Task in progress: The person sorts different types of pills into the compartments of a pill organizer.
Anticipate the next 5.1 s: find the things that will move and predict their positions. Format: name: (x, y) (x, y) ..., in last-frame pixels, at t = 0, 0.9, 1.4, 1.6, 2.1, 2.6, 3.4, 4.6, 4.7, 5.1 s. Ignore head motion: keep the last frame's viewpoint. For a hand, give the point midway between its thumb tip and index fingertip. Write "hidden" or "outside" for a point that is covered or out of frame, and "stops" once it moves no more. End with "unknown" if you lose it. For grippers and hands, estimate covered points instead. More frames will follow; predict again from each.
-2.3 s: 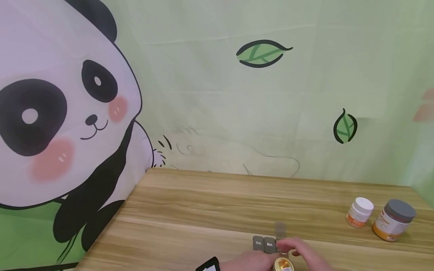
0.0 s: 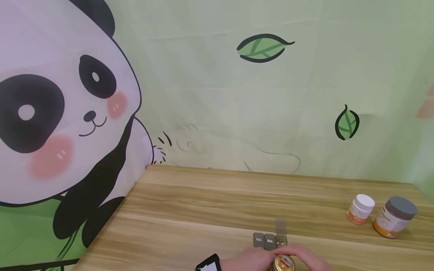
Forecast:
clear jar of yellow capsules: (281, 267) (281, 267) (281, 267) (281, 267) (298, 266) (317, 256) (307, 215) (303, 204) stops
gold jar lid with sticker: (285, 263) (284, 263) (284, 263) (284, 263) (302, 263) (323, 246) (310, 203) (307, 192) stops
left hand: (271, 265) (267, 255) (259, 247) (259, 246) (256, 243) (254, 241) (256, 242) (258, 231) stops

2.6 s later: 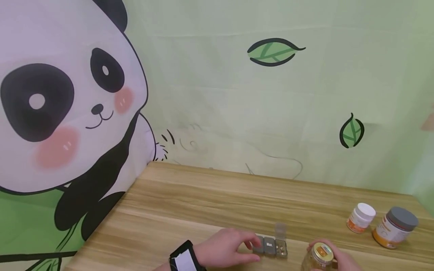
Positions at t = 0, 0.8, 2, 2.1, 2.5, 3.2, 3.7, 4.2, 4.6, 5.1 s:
clear jar of yellow capsules: (317, 261) (307, 220) (305, 209) stops
gold jar lid with sticker: (323, 251) (311, 208) (309, 197) stops
left hand: (255, 243) (256, 244) (259, 233) (258, 233) (256, 236) stops
right hand: (299, 245) (293, 207) (286, 208) (280, 213) (270, 216) (273, 232) (272, 245) (271, 245) (266, 240) (259, 238)

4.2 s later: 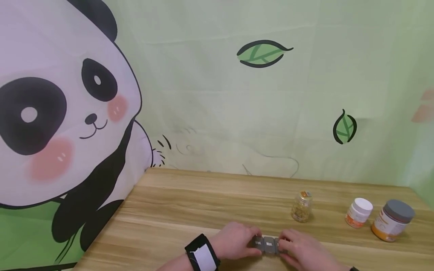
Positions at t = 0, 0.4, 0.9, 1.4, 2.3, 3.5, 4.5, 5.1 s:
left hand: (255, 236) (255, 236) (255, 237) (255, 236) (255, 236) (255, 237) (256, 234) (250, 220)
right hand: (270, 245) (265, 241) (258, 239) (257, 241) (261, 243) (262, 219) (301, 215) (353, 201)

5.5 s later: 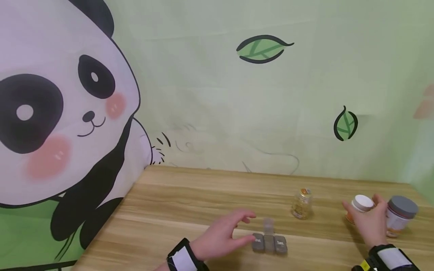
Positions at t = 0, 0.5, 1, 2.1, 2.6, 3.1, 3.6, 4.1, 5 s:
small white pill bottle with orange label: (358, 211) (357, 211) (355, 213) (299, 265) (280, 268) (280, 268) hidden hidden hidden
white bottle cap: (363, 202) (363, 202) (360, 204) (302, 257) (282, 262) stops
left hand: (250, 219) (251, 221) (251, 222) (254, 228) (258, 234) (273, 257) (270, 260) (269, 263) (270, 264)
right hand: (348, 193) (344, 194) (341, 201) (284, 251) (268, 254) (273, 253) (262, 255) (263, 258) (272, 250)

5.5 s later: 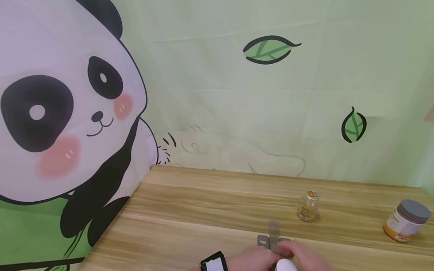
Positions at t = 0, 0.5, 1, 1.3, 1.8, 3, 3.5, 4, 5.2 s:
white bottle cap: (286, 266) (286, 267) (286, 267) (286, 267) (302, 261) (330, 265) (323, 267) (328, 268) (328, 270)
left hand: (277, 263) (280, 265) (275, 267) (275, 267) (278, 266) (277, 265) (276, 265) (276, 265) (272, 254)

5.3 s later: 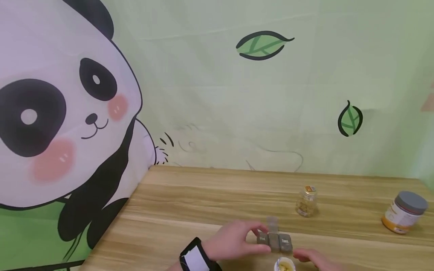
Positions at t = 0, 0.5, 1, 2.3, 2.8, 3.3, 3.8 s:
small white pill bottle with orange label: (284, 266) (284, 264) (285, 263) (296, 236) (293, 238) stops
right hand: (287, 253) (273, 253) (273, 256) (280, 227) (278, 232) (275, 230) (276, 229)

